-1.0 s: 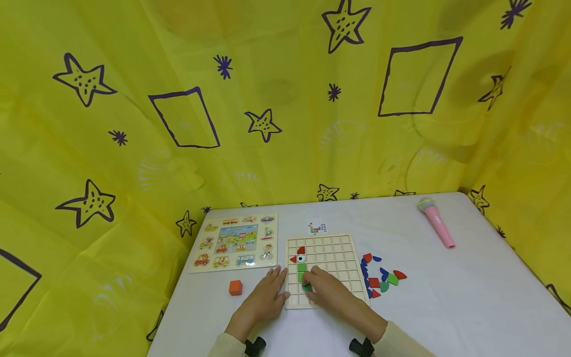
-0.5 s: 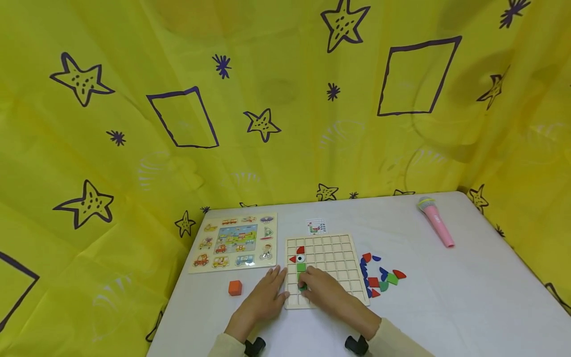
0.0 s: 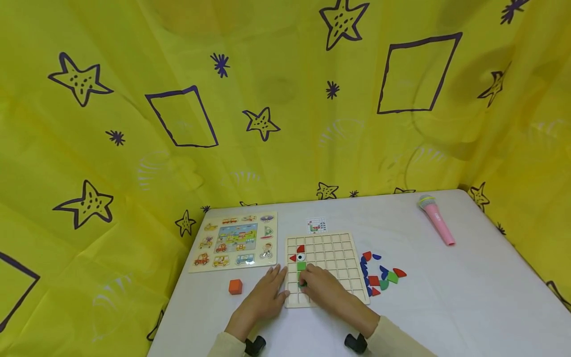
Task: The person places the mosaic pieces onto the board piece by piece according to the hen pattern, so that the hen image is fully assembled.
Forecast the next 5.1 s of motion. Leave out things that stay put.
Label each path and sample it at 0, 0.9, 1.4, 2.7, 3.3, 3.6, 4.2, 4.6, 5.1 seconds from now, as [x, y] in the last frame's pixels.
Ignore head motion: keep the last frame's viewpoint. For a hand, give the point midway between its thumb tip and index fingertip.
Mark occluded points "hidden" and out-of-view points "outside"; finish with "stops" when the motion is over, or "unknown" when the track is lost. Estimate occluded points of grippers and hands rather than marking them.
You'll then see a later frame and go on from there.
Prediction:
right hand: [304, 289] [310, 290] [341, 269] [378, 257] [400, 273] [396, 278] [394, 280] [402, 280] [400, 284]

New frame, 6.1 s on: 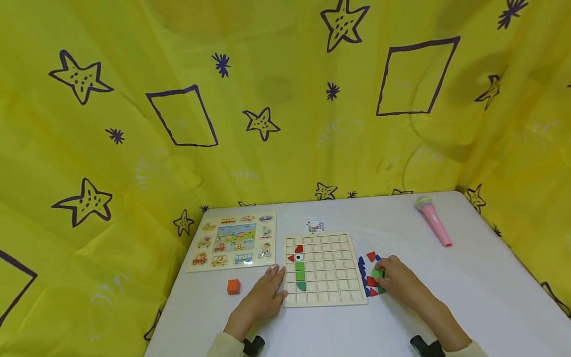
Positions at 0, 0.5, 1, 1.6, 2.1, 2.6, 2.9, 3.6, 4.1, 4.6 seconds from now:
light green square tile: [377, 274] [333, 273] [314, 279] [311, 283] stops
right hand: [379, 277] [334, 277] [315, 283] [313, 288] [313, 291] [321, 289] [347, 284] [384, 293] [382, 293] [379, 288]

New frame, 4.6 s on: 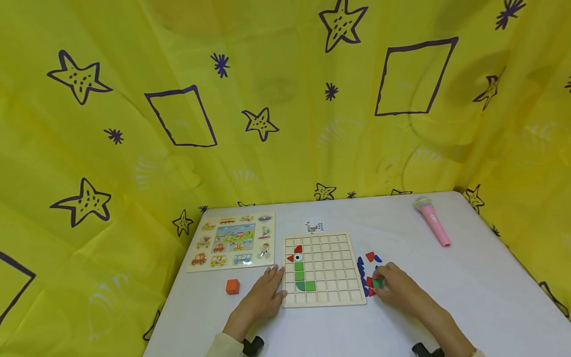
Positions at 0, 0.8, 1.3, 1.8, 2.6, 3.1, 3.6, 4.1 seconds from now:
dark green quarter-circle tile: [377, 284] [325, 282] [320, 284] stops
red quarter-circle tile: [370, 257] [370, 257] [370, 257] [370, 257] [371, 255] [372, 254] [374, 245] [377, 245]
right hand: [377, 288] [326, 288] [323, 290] [324, 289] [359, 257] [376, 258] [380, 248] [388, 246]

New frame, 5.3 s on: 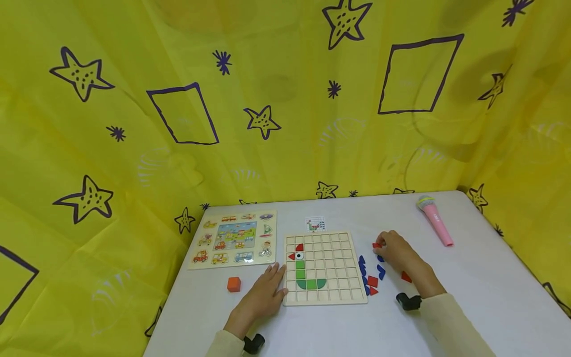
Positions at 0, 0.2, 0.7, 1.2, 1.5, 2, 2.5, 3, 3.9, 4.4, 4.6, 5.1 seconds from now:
red quarter-circle tile: [377, 246] [377, 247] [367, 246] [322, 265] [312, 270] stops
right hand: [381, 250] [381, 250] [369, 251] [325, 268] [315, 277] [313, 277] [312, 278] [313, 278] [369, 269] [380, 280] [376, 280] [374, 279]

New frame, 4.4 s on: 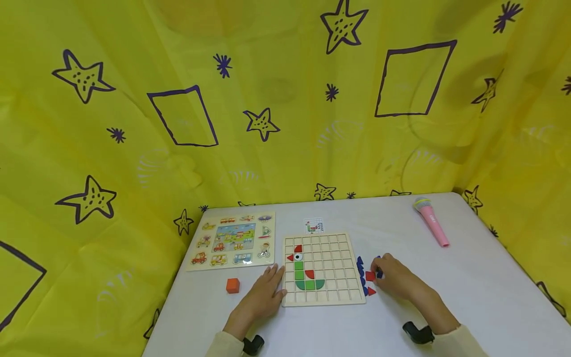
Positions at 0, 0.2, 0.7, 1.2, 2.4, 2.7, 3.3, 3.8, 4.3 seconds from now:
red square tile: [370, 276] [369, 275] [369, 276] [354, 266] [319, 273] stops
right hand: [378, 280] [373, 280] [372, 279] [356, 269] [322, 275] [323, 277] [339, 271] [388, 267] [405, 274]

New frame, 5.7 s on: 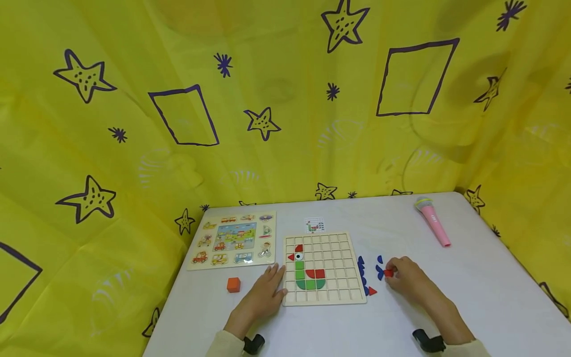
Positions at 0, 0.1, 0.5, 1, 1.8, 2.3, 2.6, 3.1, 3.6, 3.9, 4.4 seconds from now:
red quarter-circle tile: [389, 273] [386, 271] [352, 268] [330, 271] stops
right hand: [391, 276] [388, 275] [354, 273] [332, 276] [333, 277] [351, 272] [374, 275] [375, 294] [378, 291] [377, 291] [371, 287]

